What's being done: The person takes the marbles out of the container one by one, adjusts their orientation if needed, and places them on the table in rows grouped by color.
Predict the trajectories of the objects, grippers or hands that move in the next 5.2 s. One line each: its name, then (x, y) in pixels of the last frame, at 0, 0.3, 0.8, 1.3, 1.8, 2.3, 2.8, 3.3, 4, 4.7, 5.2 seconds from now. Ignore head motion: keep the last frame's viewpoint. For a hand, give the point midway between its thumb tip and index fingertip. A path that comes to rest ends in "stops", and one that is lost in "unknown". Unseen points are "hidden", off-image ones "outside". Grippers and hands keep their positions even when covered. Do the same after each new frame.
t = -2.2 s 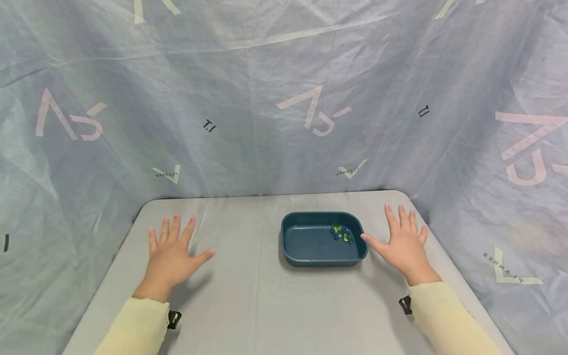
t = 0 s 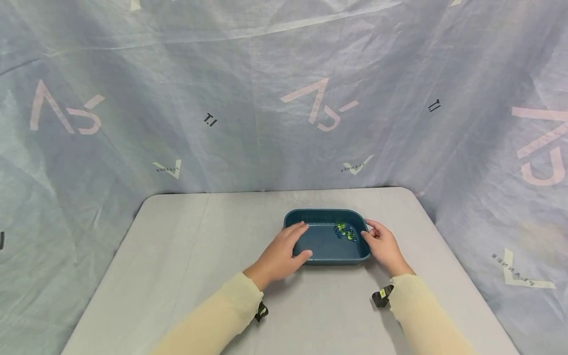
dark blue glass marble: hidden hidden hidden hidden hidden hidden hidden (340, 237) (343, 231) (321, 230) (299, 231)
left hand: (311, 239) (322, 235) (336, 226) (345, 227) (341, 226) (343, 232) (344, 237) (338, 241) (345, 233) (324, 231) (302, 233)

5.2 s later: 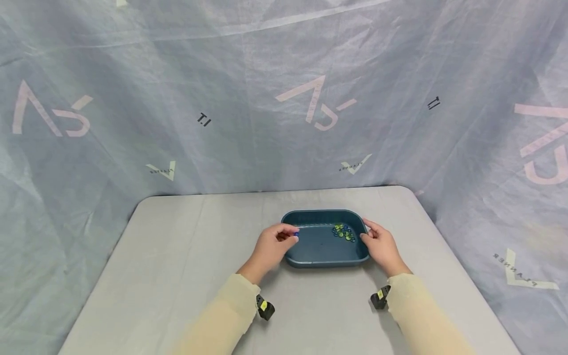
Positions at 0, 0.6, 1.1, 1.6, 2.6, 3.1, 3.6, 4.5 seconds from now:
dark blue glass marble: (296, 234) (269, 221) (266, 231) (266, 235) (267, 236) (266, 236) hidden hidden
left hand: (299, 235) (272, 222) (268, 231) (268, 237) (269, 238) (269, 239) (268, 235) (301, 219)

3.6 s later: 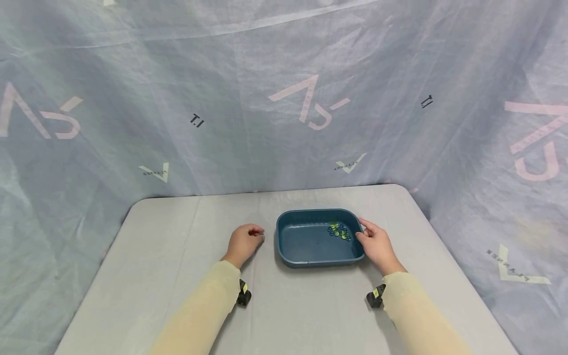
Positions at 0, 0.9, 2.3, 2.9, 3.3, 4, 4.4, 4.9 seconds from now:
left hand: (264, 235) (296, 219) (337, 227) (336, 231) (336, 235) (334, 239) (336, 233) (340, 232)

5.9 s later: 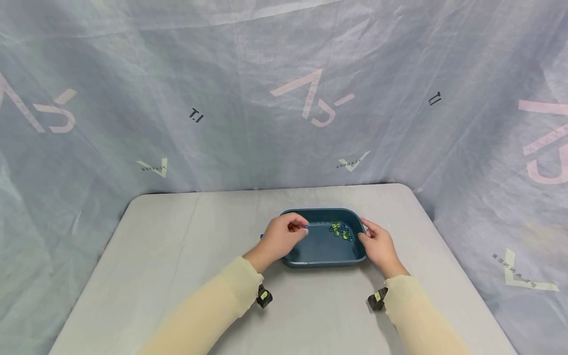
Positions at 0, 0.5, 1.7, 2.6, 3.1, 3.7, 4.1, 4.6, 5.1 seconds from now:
light blue glass marble: (306, 228) (263, 211) (243, 230) (246, 235) stops
left hand: (308, 228) (265, 212) (245, 230) (248, 236) (248, 236) (248, 237) (248, 236) (246, 234) (252, 225)

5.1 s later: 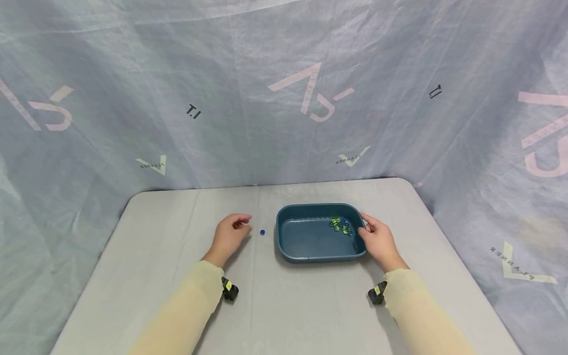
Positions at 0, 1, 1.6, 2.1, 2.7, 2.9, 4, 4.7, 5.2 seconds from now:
light blue glass marble: hidden hidden hidden hidden hidden (332, 228) (336, 222) (316, 226) (283, 231)
left hand: (252, 223) (331, 219) (339, 215) (335, 222) (338, 227) (335, 229) (338, 223) (318, 228) (285, 231)

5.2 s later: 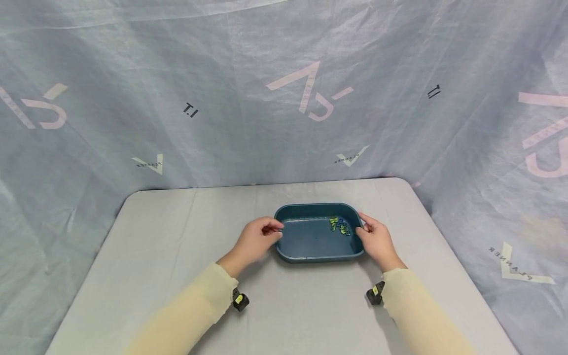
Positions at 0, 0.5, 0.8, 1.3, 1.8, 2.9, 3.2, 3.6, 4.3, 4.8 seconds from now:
light blue glass marble: (281, 231) (234, 221) (227, 223) (228, 229) (229, 233) stops
left hand: (283, 231) (236, 223) (228, 224) (229, 230) (229, 234) (229, 236) (230, 234) (242, 224) (301, 231) (336, 232)

